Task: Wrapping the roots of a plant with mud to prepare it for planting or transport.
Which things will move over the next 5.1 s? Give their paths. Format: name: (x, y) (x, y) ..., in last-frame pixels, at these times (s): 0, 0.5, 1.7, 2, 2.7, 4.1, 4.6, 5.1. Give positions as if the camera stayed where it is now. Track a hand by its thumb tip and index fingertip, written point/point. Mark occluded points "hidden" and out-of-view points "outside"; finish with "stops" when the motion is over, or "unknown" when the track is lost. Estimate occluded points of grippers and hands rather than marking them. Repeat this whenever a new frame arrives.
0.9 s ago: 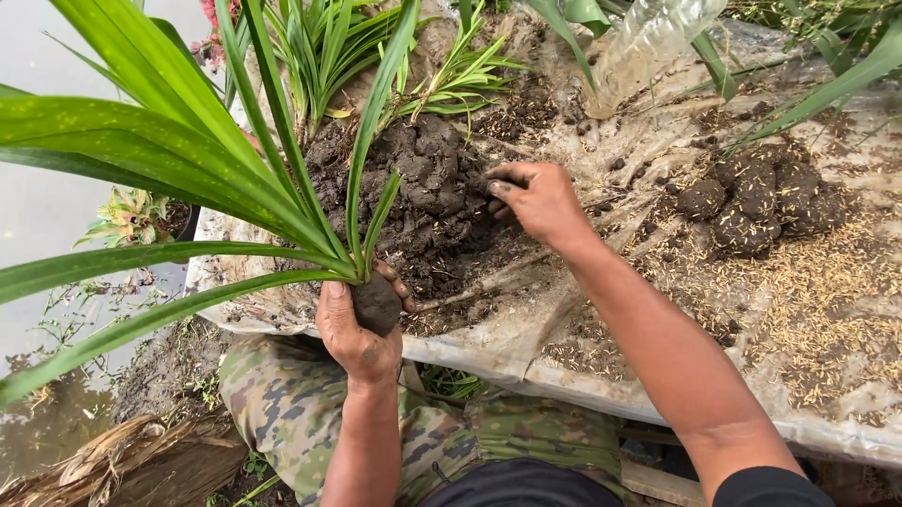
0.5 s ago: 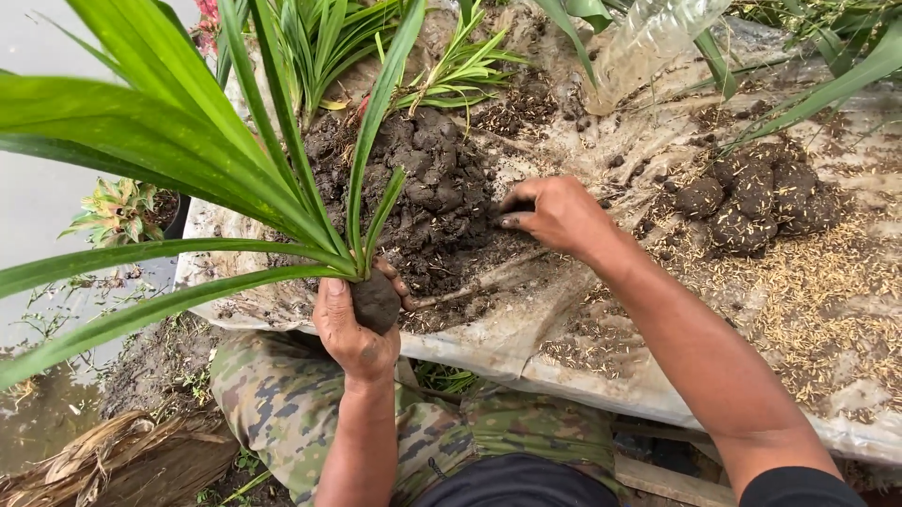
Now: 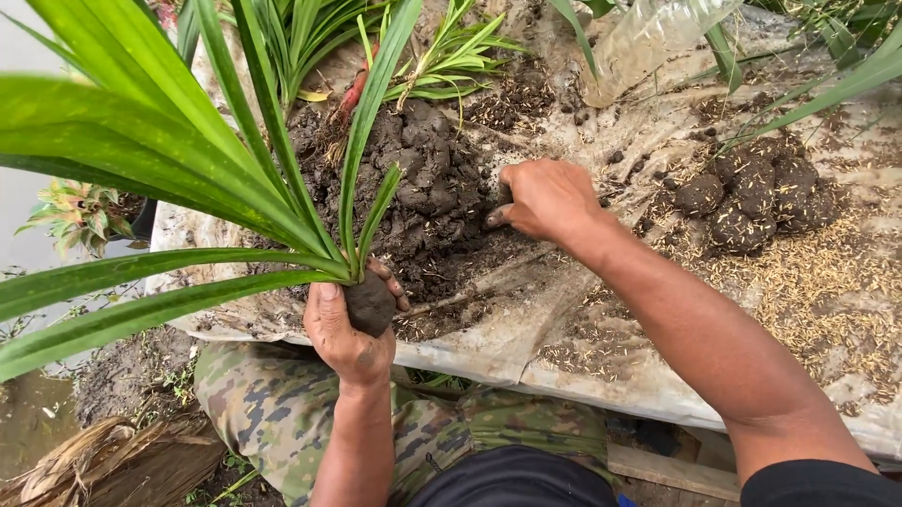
long-leaved green plant with mud root ball: (316, 237) (315, 240) (311, 249) (325, 240) (329, 235) (338, 239) stops
left hand: (328, 284)/(354, 256) (327, 292)/(352, 262) (326, 301)/(351, 270) (339, 291)/(360, 257) (338, 282)/(364, 260) (349, 290)/(371, 264) stops
right hand: (502, 217)/(512, 206) (491, 214)/(502, 206) (514, 191)/(510, 183) (517, 226)/(504, 211) (518, 220)/(515, 218) (523, 200)/(519, 176) (528, 230)/(519, 214) (534, 215)/(523, 212)

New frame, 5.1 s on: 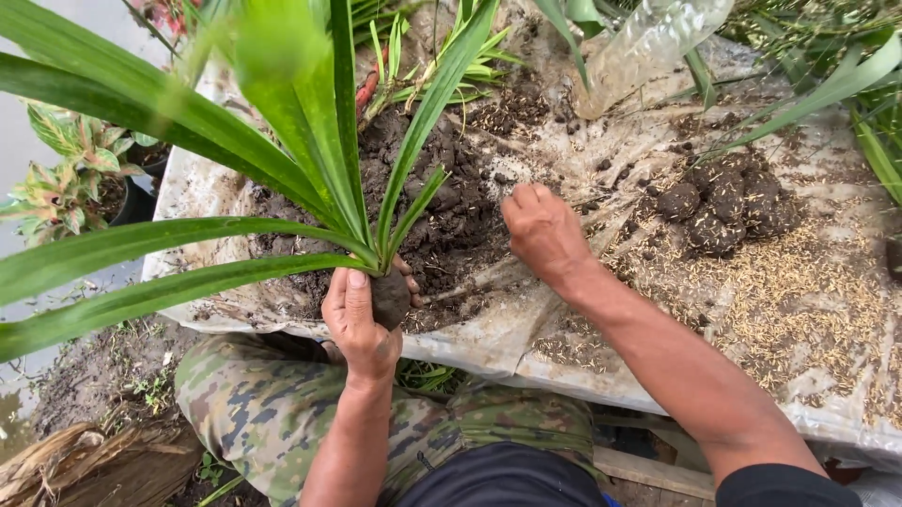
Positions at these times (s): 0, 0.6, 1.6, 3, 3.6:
long-leaved green plant with mud root ball: (350, 225) (363, 223) (358, 222) (359, 224) (373, 234)
left hand: (355, 277)/(377, 249) (359, 278)/(389, 243) (361, 277)/(384, 244) (362, 278)/(385, 246) (372, 288)/(406, 281)
right hand: (525, 219)/(515, 216) (528, 211)/(532, 203) (507, 230)/(507, 203) (517, 216)/(518, 201) (449, 312)/(441, 285)

